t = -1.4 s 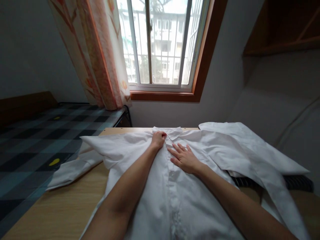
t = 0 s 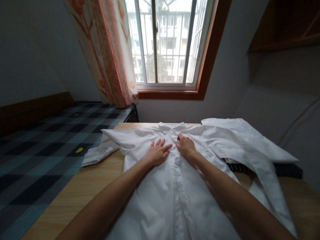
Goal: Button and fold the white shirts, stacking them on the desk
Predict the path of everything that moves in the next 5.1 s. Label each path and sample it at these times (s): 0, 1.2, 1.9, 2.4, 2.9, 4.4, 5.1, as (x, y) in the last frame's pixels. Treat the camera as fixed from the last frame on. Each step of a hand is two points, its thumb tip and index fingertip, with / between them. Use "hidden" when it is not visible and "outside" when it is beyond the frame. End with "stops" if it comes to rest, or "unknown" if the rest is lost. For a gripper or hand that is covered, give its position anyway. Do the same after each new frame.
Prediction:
left hand: (169, 152)/(172, 145) (174, 145)/(174, 147) stops
right hand: (179, 144)/(178, 141) (179, 145)/(179, 145) (177, 145)/(176, 144) (178, 147)/(174, 145) (182, 146)/(177, 144) (177, 147)/(176, 146) (174, 146)/(174, 148)

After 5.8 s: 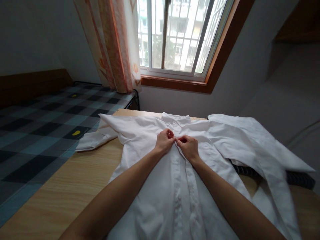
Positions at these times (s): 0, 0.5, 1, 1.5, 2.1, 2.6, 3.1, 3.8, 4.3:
white long-sleeved button-up shirt: (179, 177) (180, 176) (180, 176) (179, 176) (178, 171) (177, 164) (182, 171) (183, 174) (181, 168)
left hand: (175, 139)/(174, 137) (174, 138)/(172, 138) (173, 138)/(171, 138) (173, 137)/(173, 139) (174, 136)/(174, 129) (172, 129)/(173, 125) outside/(179, 214) (181, 179)/(179, 181) (175, 153)/(179, 148)
right hand: (176, 140)/(176, 142) (178, 138)/(178, 140) (178, 137)/(178, 139) (178, 137)/(178, 138) (183, 137)/(186, 131) (186, 136)/(186, 130) (187, 164)/(183, 151) (186, 159)/(185, 156) (189, 182)/(186, 164)

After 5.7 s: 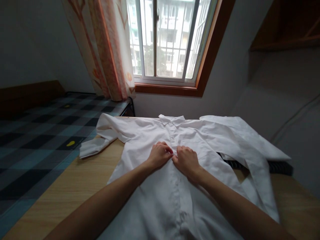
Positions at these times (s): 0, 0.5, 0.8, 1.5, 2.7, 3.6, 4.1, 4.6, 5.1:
white long-sleeved button-up shirt: (176, 167) (176, 166) (177, 166) (178, 167) (176, 168) (176, 168) (176, 167) (175, 163) (175, 159)
left hand: (172, 154)/(173, 154) (171, 154)/(172, 156) (171, 153)/(172, 155) (171, 153)/(173, 155) (172, 154)/(171, 149) (171, 153)/(171, 151) (170, 153)/(171, 152) (172, 153)/(171, 143) (169, 147)/(169, 138)
right hand: (176, 156)/(178, 154) (175, 153)/(177, 151) (178, 150)/(178, 152) (176, 155)/(174, 155) (174, 154)/(173, 155) (175, 152)/(174, 155) (175, 152)/(175, 154) (190, 149)/(190, 141) (203, 140)/(205, 131)

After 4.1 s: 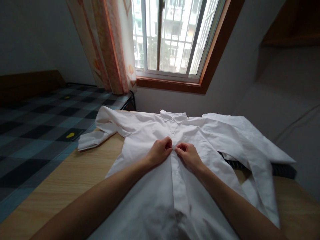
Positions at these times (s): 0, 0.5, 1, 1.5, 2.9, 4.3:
white long-sleeved button-up shirt: (175, 164) (174, 160) (175, 156) (177, 156) (175, 160) (172, 156)
left hand: (170, 149)/(171, 148) (172, 150)/(171, 139) (169, 144)/(169, 134) (172, 204)/(178, 171) outside/(154, 224) (163, 149)/(165, 149)
right hand: (175, 149)/(174, 151) (190, 147)/(191, 138) (204, 138)/(207, 129) (260, 120)/(254, 117) outside (175, 167)/(172, 163)

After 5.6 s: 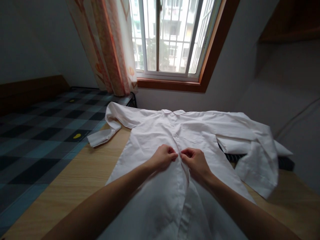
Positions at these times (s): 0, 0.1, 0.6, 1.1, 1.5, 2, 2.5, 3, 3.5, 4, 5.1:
left hand: (177, 156)/(176, 161) (177, 156)/(176, 161) (178, 157)/(176, 161) (176, 156)/(175, 160) (175, 157)/(175, 160) (174, 154)/(175, 159) (173, 155)/(174, 148) (165, 227)/(177, 187) (163, 238)/outside (166, 170)/(166, 176) (182, 183)/(180, 187)
right hand: (181, 155)/(178, 156) (181, 155)/(177, 156) (178, 156)/(177, 157) (177, 156)/(177, 159) (178, 157)/(178, 162) (178, 156)/(178, 159) (186, 158)/(183, 153) (208, 233)/(193, 203) outside (172, 191)/(178, 188) (188, 179)/(187, 184)

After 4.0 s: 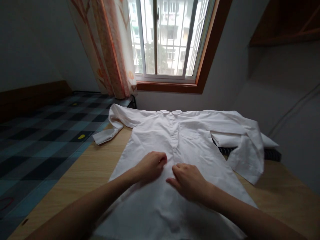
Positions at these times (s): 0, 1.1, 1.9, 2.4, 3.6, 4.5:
left hand: (164, 162)/(165, 167) (178, 172)/(176, 176) (175, 176)/(176, 182) (178, 175)/(176, 181) (174, 175)/(174, 178) (178, 171)/(177, 175)
right hand: (170, 180)/(175, 177) (184, 168)/(183, 173) (184, 174)/(179, 167) (180, 174)/(179, 169) (178, 176)/(180, 174) (179, 175)/(179, 173)

